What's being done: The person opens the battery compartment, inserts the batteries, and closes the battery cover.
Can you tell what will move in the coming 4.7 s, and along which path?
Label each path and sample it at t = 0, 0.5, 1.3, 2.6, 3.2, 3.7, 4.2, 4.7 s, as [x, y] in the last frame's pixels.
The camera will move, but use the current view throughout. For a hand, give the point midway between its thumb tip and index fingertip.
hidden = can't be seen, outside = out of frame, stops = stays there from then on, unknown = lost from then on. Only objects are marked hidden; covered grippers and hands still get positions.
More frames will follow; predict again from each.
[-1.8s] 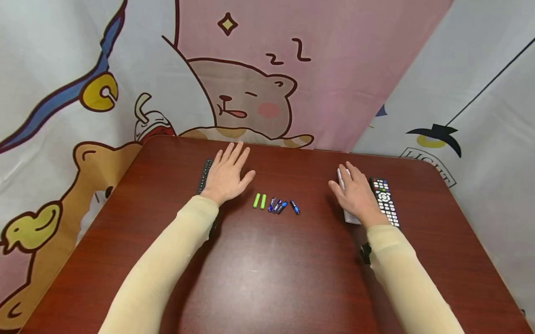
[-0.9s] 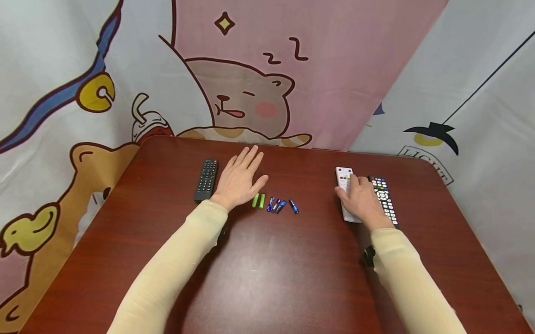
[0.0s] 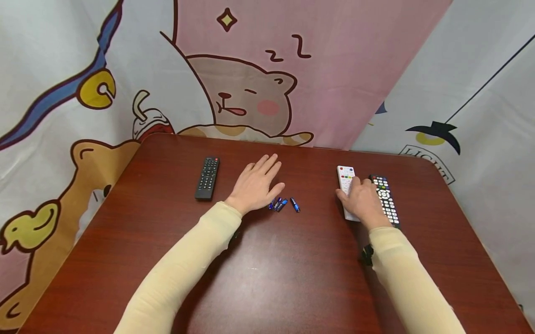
white remote control: [348, 192] [347, 191] [342, 188] [325, 183] [320, 181] stops
left hand: [288, 173] [292, 176] [295, 177] [305, 178] [311, 180] [316, 186] [321, 193] [322, 197]
right hand: [355, 186] [356, 188] [351, 182] [334, 176] [329, 173] stops

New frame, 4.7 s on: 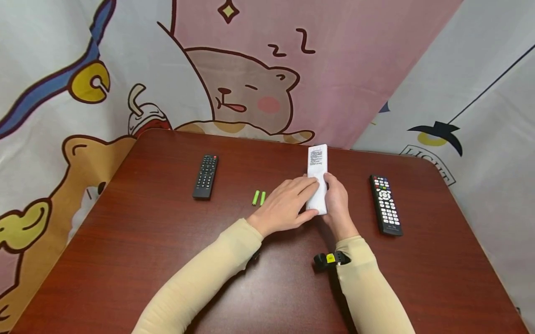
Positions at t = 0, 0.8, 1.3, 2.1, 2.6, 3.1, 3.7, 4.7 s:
white battery cover: [318, 197] [313, 198] [312, 198] [306, 195] [296, 191] [284, 192] [268, 189] [248, 190]
left hand: [324, 198] [322, 199] [322, 200] [318, 197] [311, 193] [296, 185] [281, 184] [261, 190]

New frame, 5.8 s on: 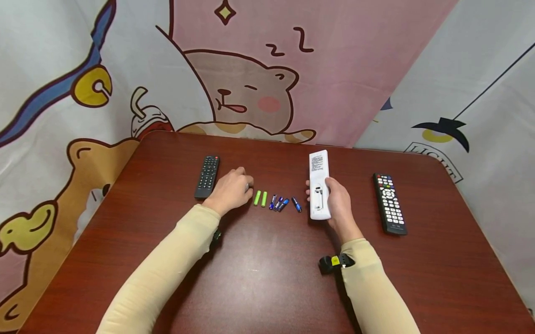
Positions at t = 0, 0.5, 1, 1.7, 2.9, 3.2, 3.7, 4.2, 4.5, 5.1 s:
blue and black battery: [297, 204] [297, 204] [297, 204] [297, 204] [298, 204] [298, 204] [298, 202] [302, 197] [309, 198] [317, 200]
left hand: [257, 189] [264, 187] [280, 188] [296, 197] [307, 207] [305, 205] [307, 202] [313, 198] [318, 200] [325, 205]

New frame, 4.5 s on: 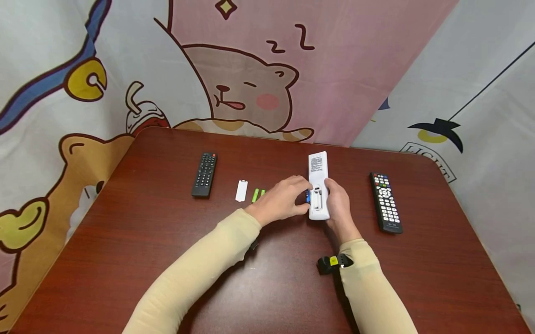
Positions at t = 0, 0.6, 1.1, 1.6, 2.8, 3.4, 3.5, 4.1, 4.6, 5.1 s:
blue and black battery: [308, 197] [317, 199] [319, 200] [319, 200] [314, 198] [318, 201] stops
left hand: [317, 198] [324, 204] [328, 205] [328, 203] [321, 201] [315, 199] [315, 198] [296, 204] [289, 208] [288, 205]

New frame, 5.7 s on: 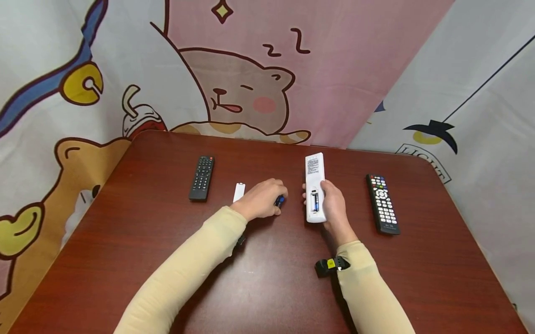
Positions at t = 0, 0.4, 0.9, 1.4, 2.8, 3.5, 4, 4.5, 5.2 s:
blue and black battery: [280, 200] [286, 197] [295, 195] [301, 194] [306, 194] [307, 195] [310, 198] stops
left hand: [288, 208] [295, 200] [306, 197] [311, 197] [316, 198] [318, 200] [322, 206] stops

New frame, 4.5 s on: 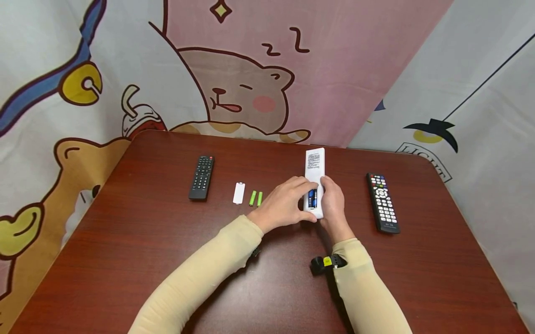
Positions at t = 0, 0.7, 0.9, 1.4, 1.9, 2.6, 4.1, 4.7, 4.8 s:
left hand: [324, 204] [324, 203] [324, 203] [324, 203] [325, 203] [316, 205] [288, 193] [277, 190] [275, 189]

